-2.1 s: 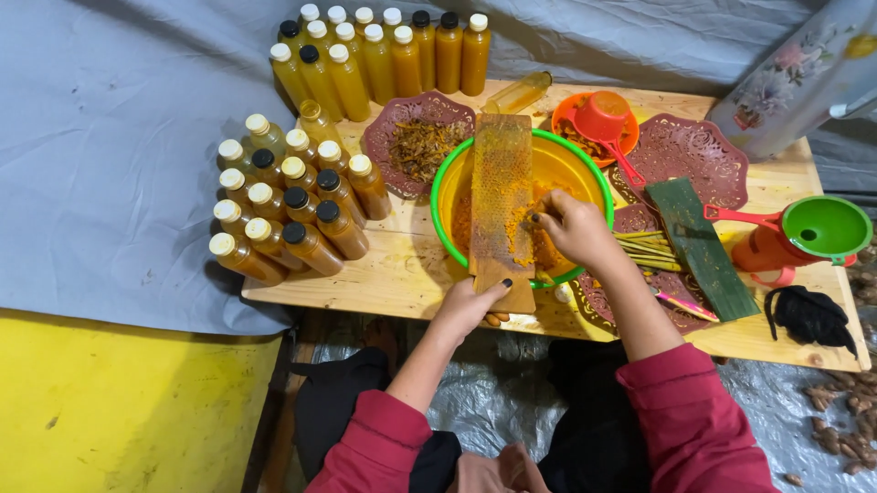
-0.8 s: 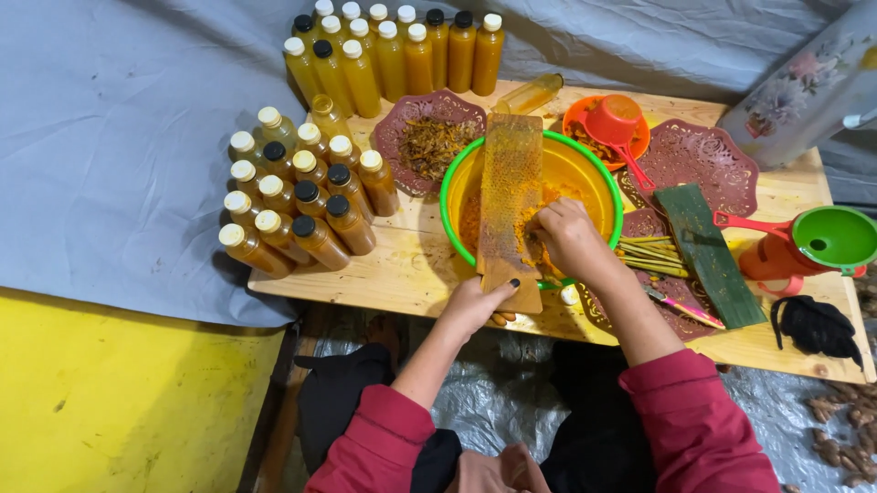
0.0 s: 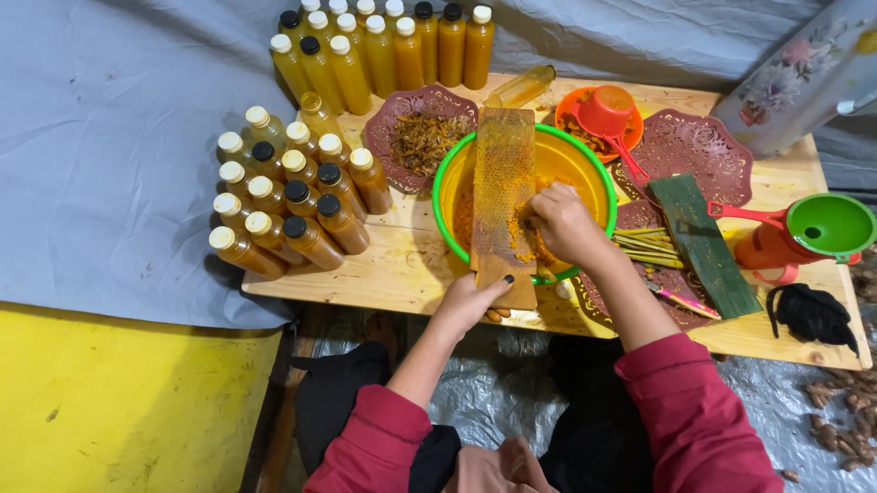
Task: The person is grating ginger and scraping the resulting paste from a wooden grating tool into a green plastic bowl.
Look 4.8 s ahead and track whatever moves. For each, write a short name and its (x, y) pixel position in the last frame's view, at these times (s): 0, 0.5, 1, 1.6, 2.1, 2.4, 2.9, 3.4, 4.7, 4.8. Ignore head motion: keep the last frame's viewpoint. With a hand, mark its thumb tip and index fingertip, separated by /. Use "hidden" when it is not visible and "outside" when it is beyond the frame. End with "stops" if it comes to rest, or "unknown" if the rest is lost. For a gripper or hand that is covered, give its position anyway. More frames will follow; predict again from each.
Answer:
small ginger stub: (526, 215) (523, 222) (520, 233) (526, 213) hidden hidden hidden hidden hidden hidden
orange-brown ginger piece: hidden hidden hidden hidden hidden hidden (614, 243) (561, 235) (527, 201) (520, 209)
left hand: (509, 284)/(504, 289) (510, 283)/(503, 288) (511, 282)/(503, 288) (509, 280)/(487, 296) (466, 238)/(458, 272) (459, 238)/(450, 274) (465, 241)/(456, 282) (493, 272)/(486, 285) (507, 275)/(483, 287) (507, 277)/(483, 288)
right hand: (529, 217)/(529, 217) (524, 228)/(530, 228) (526, 235)/(530, 238) (543, 218)/(534, 218) (634, 242)/(624, 242) (600, 259)/(603, 251) (615, 246)/(616, 243) (564, 236)/(567, 227) (534, 204)/(539, 200) (527, 213)/(530, 208)

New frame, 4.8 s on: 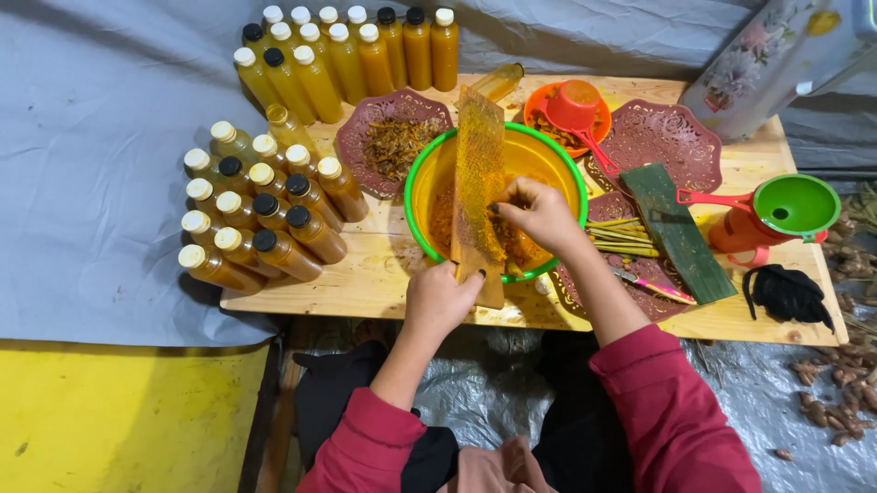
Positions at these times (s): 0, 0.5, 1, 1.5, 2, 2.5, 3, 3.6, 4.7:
orange-brown ginger piece: (493, 210) (498, 195) (501, 193) (492, 208) (500, 202) (495, 213) (497, 221) (492, 228) (514, 208)
right hand: (501, 214)/(502, 208) (504, 198)/(506, 194) (508, 197)/(510, 193) (498, 208)/(498, 203) (507, 204)/(511, 200) (504, 214)/(504, 210) (506, 224)/(506, 220) (502, 230)/(503, 226) (516, 214)/(520, 210)

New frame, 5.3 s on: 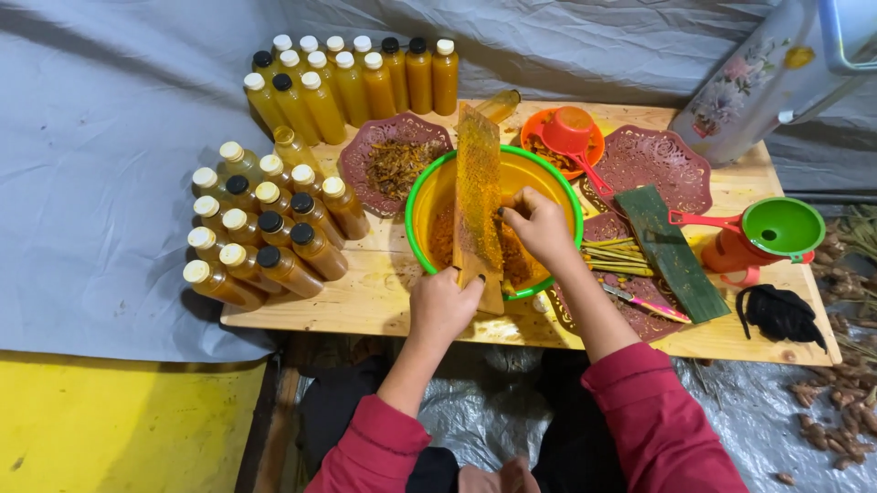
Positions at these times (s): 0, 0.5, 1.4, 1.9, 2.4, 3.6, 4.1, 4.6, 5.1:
wooden grater board: (478, 207) (479, 207) (472, 205) (467, 211) (465, 212) (472, 217) (472, 224) stops
orange-brown ginger piece: (499, 214) (497, 212) (509, 235) (501, 247) (509, 234) (494, 225) (492, 247) (495, 242) (497, 234)
left hand: (480, 282)/(464, 295) (479, 282)/(462, 295) (475, 282)/(455, 293) (468, 278)/(461, 291) (465, 278)/(459, 289) (476, 293)/(469, 304) (484, 301)/(477, 313) stops
right hand: (504, 217)/(509, 213) (504, 215)/(507, 213) (514, 239)/(518, 234) (510, 245)/(509, 238) (518, 235)/(520, 229) (497, 223)/(500, 216) (496, 254)/(496, 252) (497, 246)/(506, 246) (501, 237)/(504, 234)

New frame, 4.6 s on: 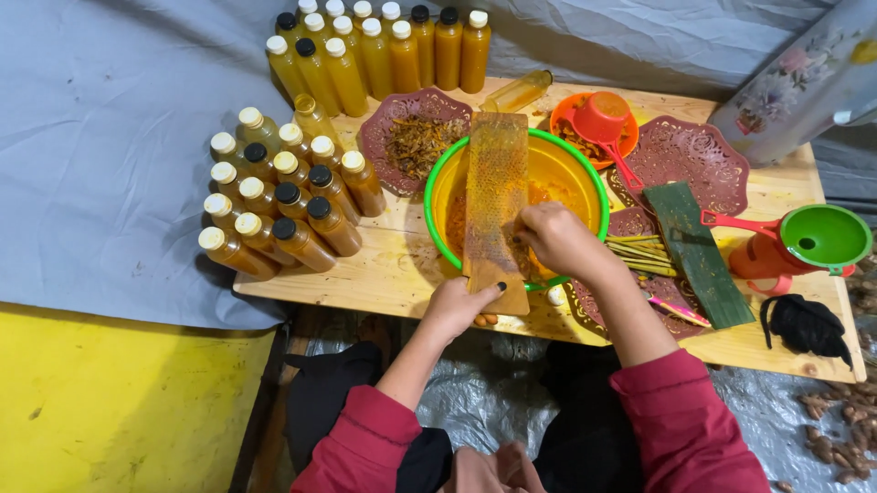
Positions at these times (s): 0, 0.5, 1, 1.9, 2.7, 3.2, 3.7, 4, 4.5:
orange-brown ginger piece: (518, 230) (520, 221) (518, 222) (514, 225) (515, 223) (511, 237) (510, 245) (515, 211) (515, 217)
right hand: (520, 234)/(529, 235) (524, 226)/(528, 222) (518, 225)/(525, 224) (521, 237)/(529, 231) (520, 224)/(514, 224) (523, 241)/(512, 239) (524, 247)/(517, 248) (520, 210)/(514, 210) (520, 216)/(519, 220)

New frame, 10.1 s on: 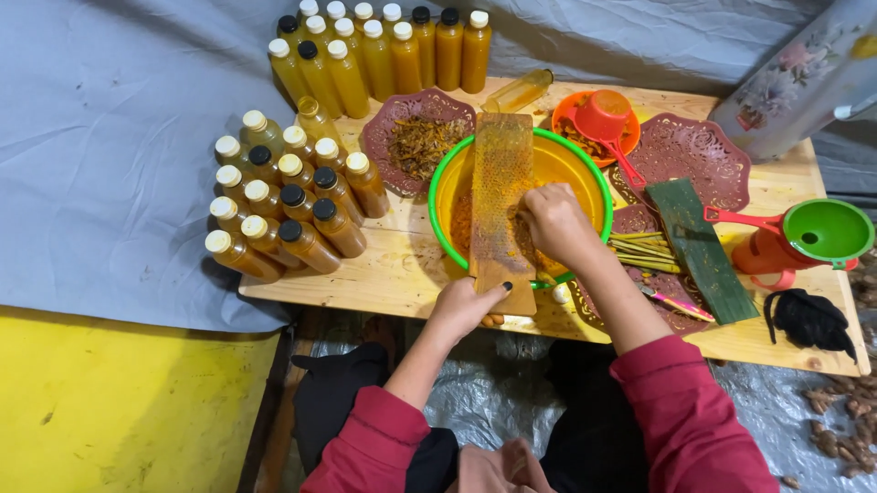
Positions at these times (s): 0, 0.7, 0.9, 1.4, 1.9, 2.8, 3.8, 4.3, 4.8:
orange-brown ginger piece: (522, 212) (521, 223) (521, 221) (521, 226) (523, 219) (517, 238) (524, 223) stops
right hand: (522, 211)/(527, 211) (523, 227)/(533, 227) (525, 221)/(536, 220) (523, 232)/(532, 230) (523, 219)/(532, 221) (520, 242)/(528, 242) (527, 220)/(538, 228) (534, 222)/(529, 225) (531, 230)/(531, 223)

